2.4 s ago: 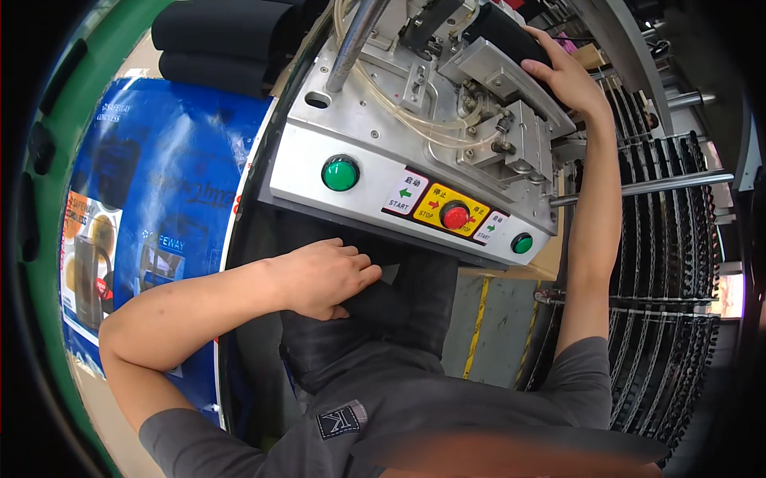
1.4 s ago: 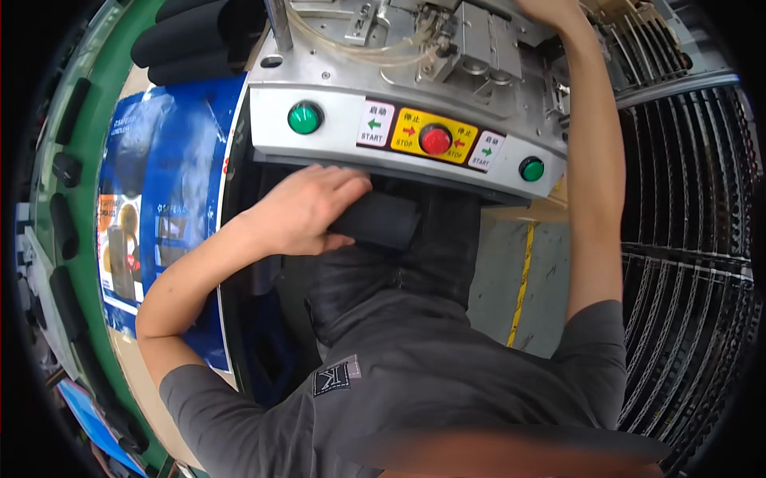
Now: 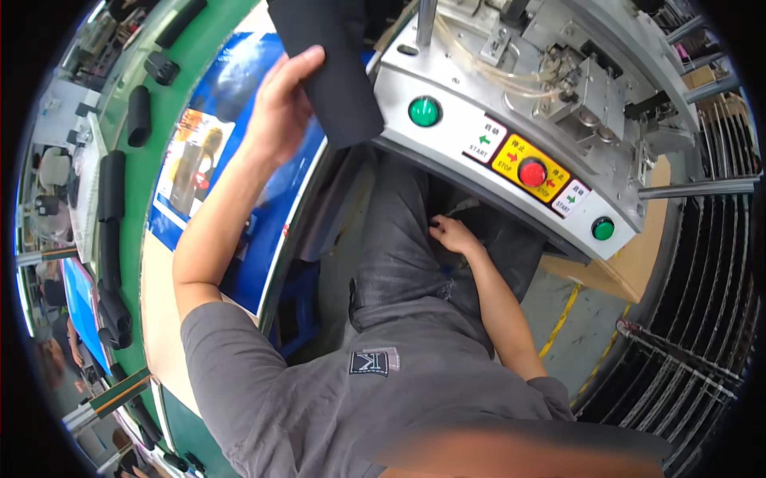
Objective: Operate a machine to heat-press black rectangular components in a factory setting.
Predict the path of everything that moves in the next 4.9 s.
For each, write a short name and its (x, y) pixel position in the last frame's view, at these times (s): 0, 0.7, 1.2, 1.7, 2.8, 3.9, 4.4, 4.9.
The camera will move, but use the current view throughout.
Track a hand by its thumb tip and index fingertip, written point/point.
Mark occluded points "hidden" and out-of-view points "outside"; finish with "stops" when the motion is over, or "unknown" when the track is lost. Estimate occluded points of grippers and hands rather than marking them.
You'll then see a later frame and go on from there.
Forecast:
black fabric sleeve: (329, 69) (313, 52) (304, 53) stops
black fabric sleeve: hidden hidden hidden hidden (617, 48) (609, 35) (442, 240) (445, 246)
black fabric sleeve: (162, 68) (162, 68) (168, 61) (157, 61) (445, 193) (561, 265) (684, 100) (580, 5)
left hand: (312, 63)/(329, 48) (303, 71)/(322, 26) (191, 64)/(175, 71) (128, 58)/(116, 72) (415, 240)/(429, 180) (598, 44)/(611, 17) (422, 247)/(466, 212) (415, 240)/(440, 210)
right hand: (432, 231)/(434, 223) (433, 234)/(435, 225) (442, 237)/(444, 228) (432, 229)/(429, 215) (471, 228)/(517, 149) (557, 286)/(528, 234) (638, 137)/(680, 85) (606, 40)/(598, 2)

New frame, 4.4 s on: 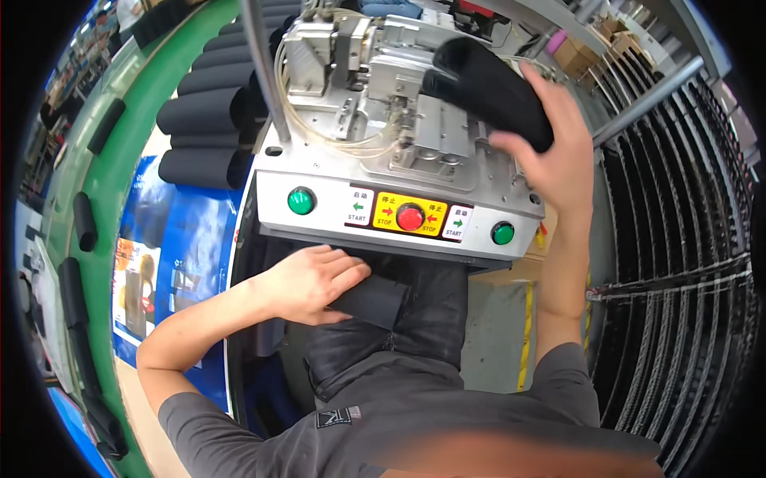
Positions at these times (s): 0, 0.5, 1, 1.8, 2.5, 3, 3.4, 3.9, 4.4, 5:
black fabric sleeve: (363, 299) (356, 297) (358, 296) (353, 277) (293, 245) (202, 174) (190, 134) (190, 136) (182, 144) (182, 144)
black fabric sleeve: (491, 92) (397, 46) (393, 45) hidden hidden hidden hidden hidden hidden hidden
left hand: (342, 311)/(365, 269) (339, 307)/(350, 274) (335, 307)/(348, 275) (336, 303)/(353, 264) (293, 255)/(288, 224) (178, 156)/(208, 154) (183, 150)/(191, 102) (183, 141)/(184, 86) (135, 122)/(117, 129) (123, 124)/(113, 128)
right hand: (492, 140)/(518, 70) (453, 60)/(439, 26) (459, 62)/(437, 29) (468, 105)/(458, 72) (389, 276)/(382, 270) (369, 288)/(367, 276) (370, 287)/(367, 274) (377, 291)/(374, 280) (392, 306)/(389, 301) (385, 306)/(379, 296)

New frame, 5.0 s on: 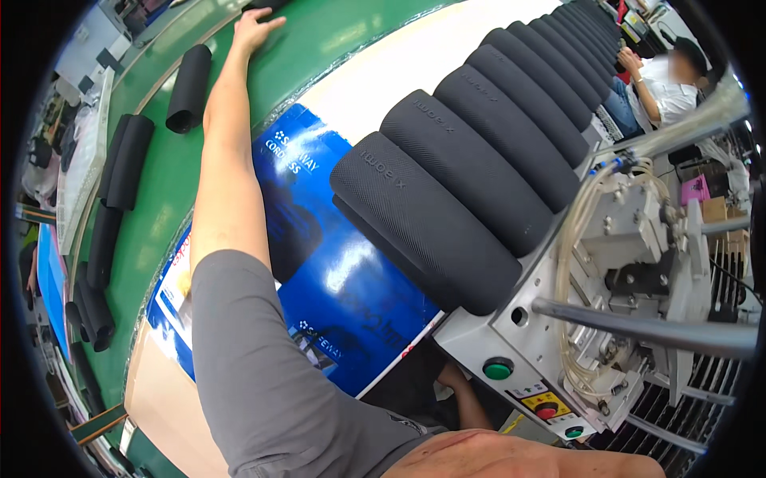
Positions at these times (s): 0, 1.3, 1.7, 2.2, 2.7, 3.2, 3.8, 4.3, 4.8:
black fabric sleeve: hidden (644, 219) (644, 241) (437, 366) (443, 381) (441, 384) (431, 381) (430, 365) (418, 309)
black fabric sleeve: (263, 6) (528, 477) (574, 454) (680, 308) (671, 274) (665, 279) (664, 281) (658, 271) (667, 329)
left hand: (285, 21)/(269, 15) (666, 319)/(688, 297) (656, 352)/(704, 362) (426, 402)/(460, 395) (428, 405)/(460, 395) (424, 406)/(458, 396) (421, 404)/(459, 391) (432, 401)/(471, 388) (427, 389)/(469, 377)
right hand: (429, 365)/(429, 352) (512, 468)/(505, 436) (562, 465)/(576, 430) (670, 328)/(698, 295) (666, 297)/(683, 260) (662, 304)/(677, 263) (661, 300)/(671, 263) (666, 289)/(674, 259) (588, 428)/(611, 419)

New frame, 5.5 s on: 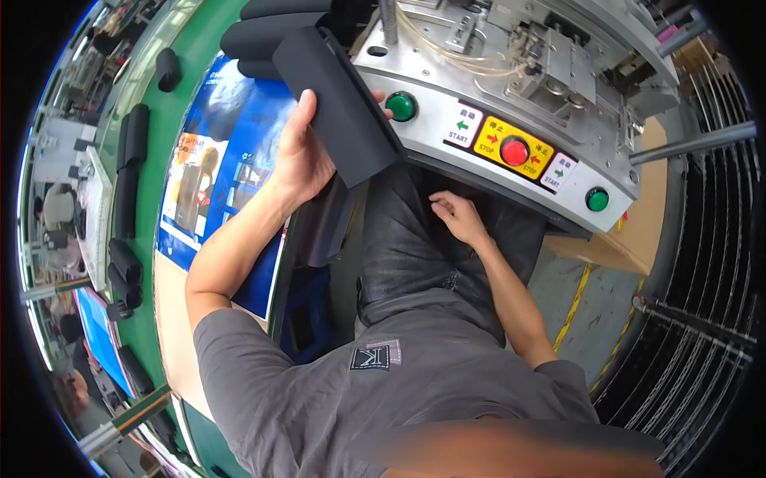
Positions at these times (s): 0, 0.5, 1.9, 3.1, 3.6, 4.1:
black fabric sleeve: (339, 108) (269, 130) (271, 99) stops
black fabric sleeve: hidden hidden hidden (575, 4) (446, 225) (426, 234)
black fabric sleeve: (168, 69) (168, 69) (167, 69) (582, 239) (640, 72) outside
left hand: (326, 106)/(355, 83) (279, 149)/(286, 92) (187, 74)/(164, 80) (542, 7)/outside (410, 233)/(452, 193) (400, 234)/(426, 206)
right hand: (437, 211)/(432, 204) (433, 222)/(433, 211) (437, 227)/(440, 219) (574, 256)/(531, 204) (612, 120)/(651, 67) (572, 12)/outside

